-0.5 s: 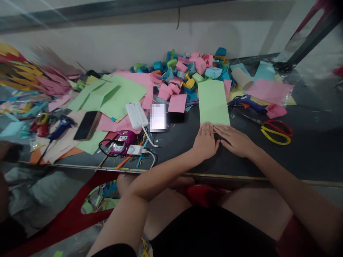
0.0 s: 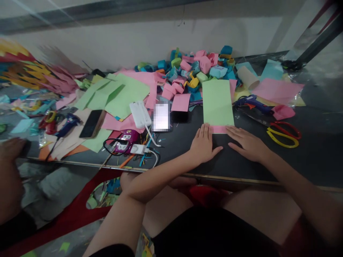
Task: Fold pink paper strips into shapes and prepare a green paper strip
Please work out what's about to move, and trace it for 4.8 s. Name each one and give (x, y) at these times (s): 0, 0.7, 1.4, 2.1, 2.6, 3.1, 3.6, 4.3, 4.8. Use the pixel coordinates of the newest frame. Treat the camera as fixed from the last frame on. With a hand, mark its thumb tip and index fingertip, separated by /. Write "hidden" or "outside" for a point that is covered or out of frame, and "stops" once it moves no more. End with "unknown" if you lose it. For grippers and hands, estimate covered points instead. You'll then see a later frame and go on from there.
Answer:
pink paper strip: (219, 130) (219, 129) (229, 128) (227, 128) (218, 128) (218, 130) (219, 128) (221, 129) hidden
left hand: (222, 146)/(210, 126) (232, 138)/(223, 121) (230, 136)/(228, 123) (233, 141)/(227, 123) (234, 142)/(232, 125) (234, 142)/(228, 119) (233, 142)/(227, 122) (230, 142)/(222, 120) (225, 139)/(221, 120)
right hand: (228, 143)/(221, 129) (232, 143)/(225, 129) (188, 126)/(180, 119) (178, 123)/(171, 115) (229, 139)/(223, 123) (232, 142)/(227, 126) (230, 133)/(225, 130) (233, 142)/(227, 130) (218, 135)/(214, 119)

